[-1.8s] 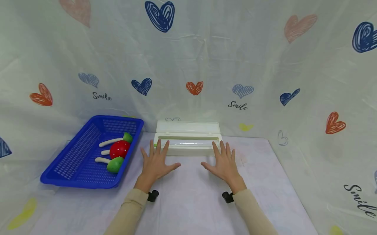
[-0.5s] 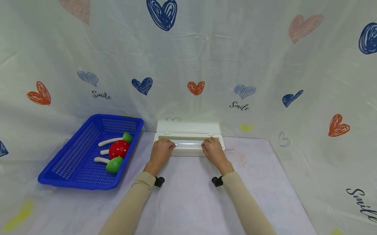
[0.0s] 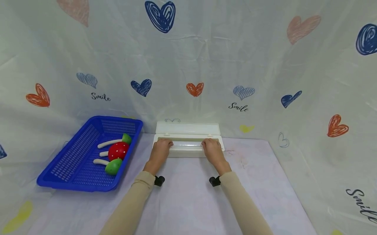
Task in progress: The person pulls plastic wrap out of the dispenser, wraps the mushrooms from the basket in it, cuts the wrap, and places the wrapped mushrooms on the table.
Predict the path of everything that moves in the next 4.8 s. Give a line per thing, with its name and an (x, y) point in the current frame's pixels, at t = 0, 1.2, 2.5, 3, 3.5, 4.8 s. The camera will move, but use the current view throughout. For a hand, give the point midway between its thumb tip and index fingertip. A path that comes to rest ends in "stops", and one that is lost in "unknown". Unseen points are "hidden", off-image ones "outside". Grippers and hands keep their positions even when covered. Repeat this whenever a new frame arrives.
left hand: (170, 145) (169, 146) (168, 147) (167, 147) (168, 144) (164, 154)
right hand: (201, 145) (203, 145) (206, 147) (208, 147) (210, 145) (216, 154)

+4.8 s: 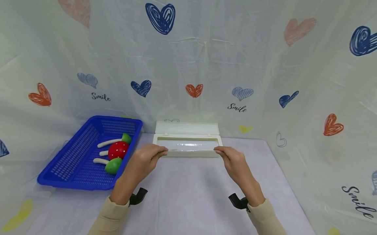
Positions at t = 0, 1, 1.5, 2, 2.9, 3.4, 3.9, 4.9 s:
clear plastic wrap sheet: (190, 148) (188, 175) (187, 176) (187, 176) (185, 177) stops
left hand: (163, 153) (163, 202) (163, 201) (157, 203) (129, 158) (109, 135) (104, 131) (104, 143)
right hand: (215, 153) (207, 200) (205, 196) (215, 192) (209, 193) stops

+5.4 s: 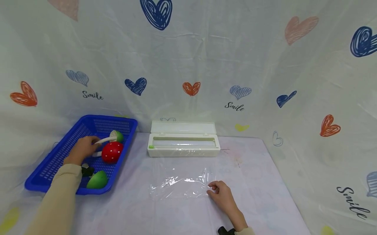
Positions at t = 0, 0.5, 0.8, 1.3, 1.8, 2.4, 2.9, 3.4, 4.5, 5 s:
green toy mushroom with long white stem: (110, 138) (106, 130) (115, 125) (136, 127) (162, 143) (179, 160) (186, 168) (189, 174) (191, 176) (192, 176)
left hand: (94, 144) (91, 136) (99, 131) (120, 130) (147, 147) (167, 165) (174, 173) (177, 178) (184, 180) (185, 180)
right hand: (207, 192) (207, 192) (207, 192) (207, 192) (207, 192) (207, 192) (207, 192) (207, 192) (213, 198) (215, 197)

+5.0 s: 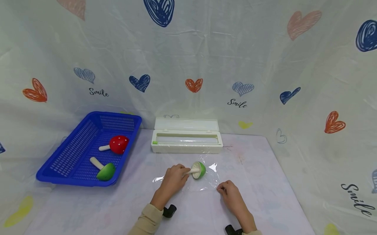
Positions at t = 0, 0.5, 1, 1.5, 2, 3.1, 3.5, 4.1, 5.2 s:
clear plastic wrap sheet: (190, 174) (190, 174) (190, 174) (189, 168) (187, 165) (182, 167) (182, 167) (183, 163) (184, 163)
left hand: (188, 175) (188, 174) (188, 176) (189, 177) (191, 178) (165, 190) (159, 197) (161, 165) (175, 176)
right hand: (217, 193) (216, 192) (215, 192) (216, 175) (203, 161) (196, 164) (196, 164) unknown

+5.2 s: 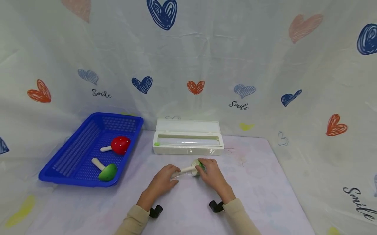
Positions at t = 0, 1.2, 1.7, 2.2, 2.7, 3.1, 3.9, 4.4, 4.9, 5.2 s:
green toy mushroom with long white stem: (191, 169) (189, 160) (187, 154) (189, 153) (193, 153) (195, 152) (201, 151) (202, 152) (200, 167) (195, 170)
clear plastic wrap sheet: (186, 164) (185, 158) (185, 152) (187, 152) (189, 150) (190, 149) (193, 149) (193, 150) (192, 161) (190, 162)
left hand: (176, 178) (176, 170) (174, 162) (168, 158) (166, 156) (174, 156) (177, 157) (178, 158) (179, 170) (176, 175)
right hand: (196, 165) (195, 159) (194, 155) (196, 154) (199, 153) (202, 152) (208, 153) (210, 154) (208, 166) (203, 168)

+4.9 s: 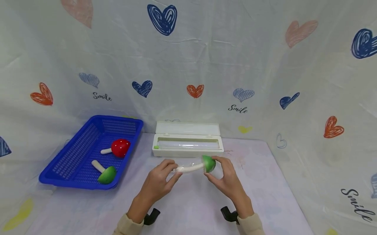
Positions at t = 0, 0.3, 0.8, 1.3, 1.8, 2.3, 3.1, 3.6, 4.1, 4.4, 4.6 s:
green toy mushroom with long white stem: (198, 166) (193, 170) (191, 169) (189, 168) (188, 164) (185, 165) (182, 164) stops
clear plastic wrap sheet: (191, 163) (189, 165) (188, 164) (185, 165) (184, 164) (180, 165) (174, 166) stops
small green slide cutter of the dispenser: (156, 147) (156, 147) (156, 147) (156, 147) (156, 147) (156, 147) (156, 147) (156, 145) (158, 145) (165, 146) (167, 146)
left hand: (178, 172) (176, 177) (176, 171) (175, 178) (172, 170) (159, 147) (159, 145) (159, 147) stops
right hand: (207, 168) (203, 170) (199, 169) (194, 167) (195, 165) (190, 157) (161, 146) (155, 147) (157, 146) (162, 147) (165, 147)

